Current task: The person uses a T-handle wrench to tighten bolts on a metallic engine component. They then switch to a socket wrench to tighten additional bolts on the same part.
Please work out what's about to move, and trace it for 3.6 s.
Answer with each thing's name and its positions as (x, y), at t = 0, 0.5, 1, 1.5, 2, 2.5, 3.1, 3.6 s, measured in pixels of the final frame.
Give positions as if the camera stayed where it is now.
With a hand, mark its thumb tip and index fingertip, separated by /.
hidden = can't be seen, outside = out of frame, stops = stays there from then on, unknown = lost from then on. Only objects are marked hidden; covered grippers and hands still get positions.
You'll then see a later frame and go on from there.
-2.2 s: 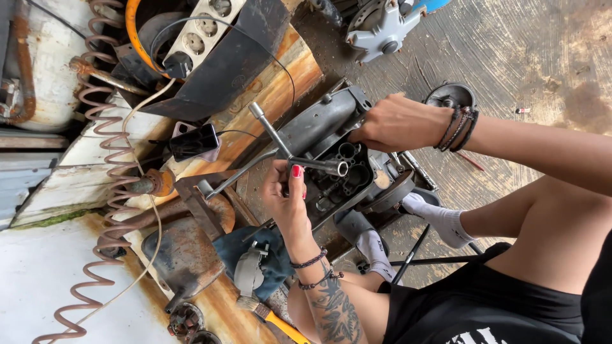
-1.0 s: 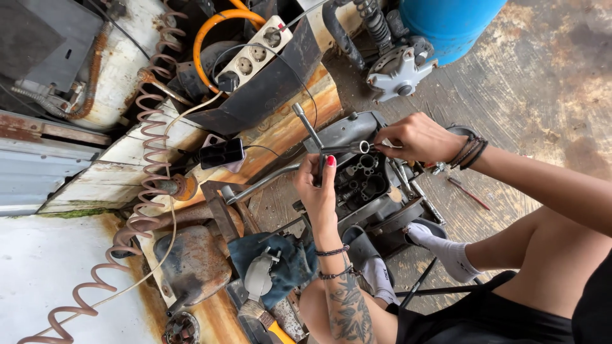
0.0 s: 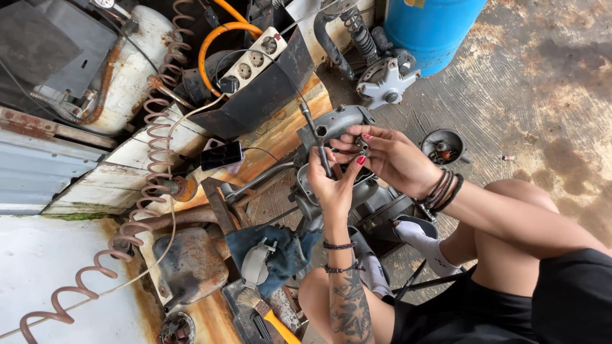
Y-shaped metal socket wrench: (317, 137) (301, 150) (301, 162) (286, 172) (284, 174) (299, 163) (290, 157) (303, 158)
spark plug: (361, 145) (352, 156) (353, 166) (340, 188) (339, 180) (349, 190) (345, 173) (357, 181)
gray metal cylinder head: (352, 182) (352, 182) (352, 182) (352, 182) (352, 182) (352, 182) (356, 168) (357, 162)
left hand: (359, 153)/(335, 163) (347, 163)/(324, 175) (347, 164)/(322, 178) (329, 180)/(304, 184) (337, 176)/(305, 189) (340, 180)/(314, 181) (336, 167)/(309, 173) (353, 177)/(322, 177)
right hand: (362, 140)/(344, 132) (354, 140)/(343, 139) (353, 150)/(341, 150) (344, 197)/(339, 188) (344, 192)/(351, 183) (356, 203)/(349, 190) (373, 139)/(370, 135) (371, 141)/(373, 138)

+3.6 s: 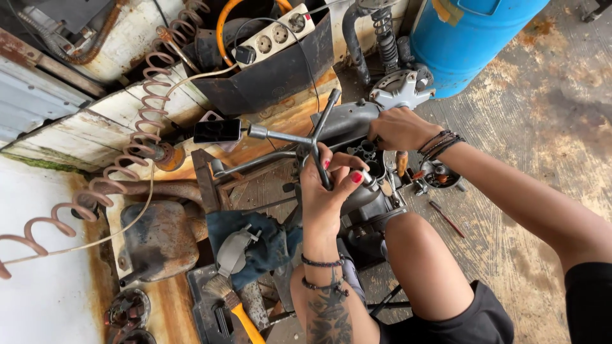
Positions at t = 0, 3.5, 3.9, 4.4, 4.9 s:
Y-shaped metal socket wrench: (314, 141) hidden (327, 124) (373, 112) (289, 134)
spark plug: (366, 178) hidden (375, 130) (432, 136) (343, 140)
right hand: (378, 146)/(380, 143) (385, 132)/(376, 130) (393, 143)/(380, 126) (438, 149)/(418, 133) (366, 163)/(362, 140)

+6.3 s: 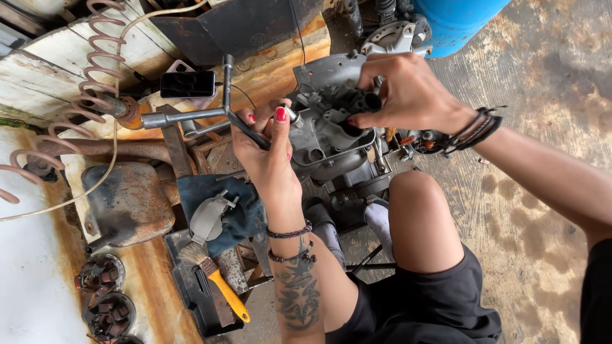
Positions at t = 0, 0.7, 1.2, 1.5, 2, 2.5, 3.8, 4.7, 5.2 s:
Y-shaped metal socket wrench: (227, 112) (210, 120) (268, 97) (280, 78) (285, 72) (295, 70) (299, 69) (298, 68) (304, 70)
spark plug: (293, 118) (275, 125) (328, 115) (345, 98) (339, 88) (353, 91) (358, 92) stops
gray metal cylinder head: (333, 120) (308, 136) (337, 142) (342, 136) (347, 143) stops
left hand: (279, 112)/(259, 124) (260, 117)/(240, 129) (322, 107)/(296, 113) (344, 88)/(316, 96) (332, 76)/(310, 87) (345, 79)/(318, 88) (351, 78)/(320, 87) stops
right hand: (358, 117)/(366, 98) (312, 137)/(343, 116) (346, 114)/(341, 123) (354, 122)/(339, 123) (350, 127)/(341, 122) (365, 112)/(366, 106) (337, 109)/(341, 118) (346, 104)/(345, 110) (352, 103)/(348, 121)

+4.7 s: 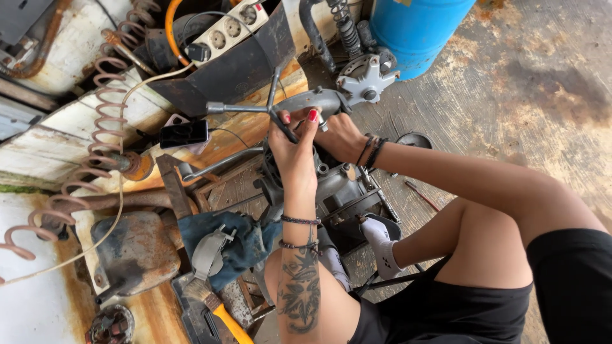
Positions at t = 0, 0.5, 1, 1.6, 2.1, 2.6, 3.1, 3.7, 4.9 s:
Y-shaped metal socket wrench: (269, 109) (274, 110) (270, 108) (270, 112) (273, 114) (271, 114) (284, 118) (282, 121) (291, 119)
spark plug: (321, 123) (325, 123) (323, 122) (323, 126) (325, 130) (324, 132) (332, 133) (329, 137) (334, 135)
left hand: (315, 111)/(291, 122) (316, 114)/(293, 124) (314, 113)/(291, 122) (315, 114)/(291, 124) (316, 122)/(294, 129) (315, 123)/(291, 130) (325, 123)/(303, 132) (322, 127)/(300, 134) (328, 129)/(308, 134)
right hand: (323, 133)/(323, 138) (329, 131)/(327, 147) (322, 134)/(326, 138) (333, 132)/(341, 140) (340, 133)/(351, 138) (328, 137)/(338, 138) (336, 136)/(347, 137) (344, 141)/(359, 145) (346, 121)/(346, 123)

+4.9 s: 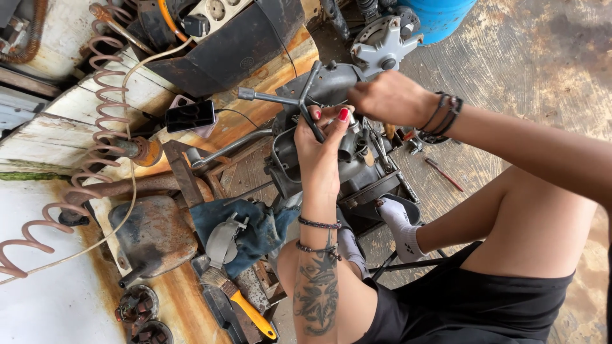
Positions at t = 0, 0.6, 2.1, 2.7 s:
Y-shaped metal socket wrench: (301, 102) (312, 95) (334, 86) (348, 86)
spark plug: (351, 120) (364, 115) hidden hidden
left hand: (343, 113)/(320, 119) (361, 108)/(331, 110) (409, 95)/(368, 101) (405, 99)/(374, 109)
right hand: (363, 100)/(363, 102) (395, 104)/(392, 105) (420, 92)/(410, 81) (417, 107)/(409, 96)

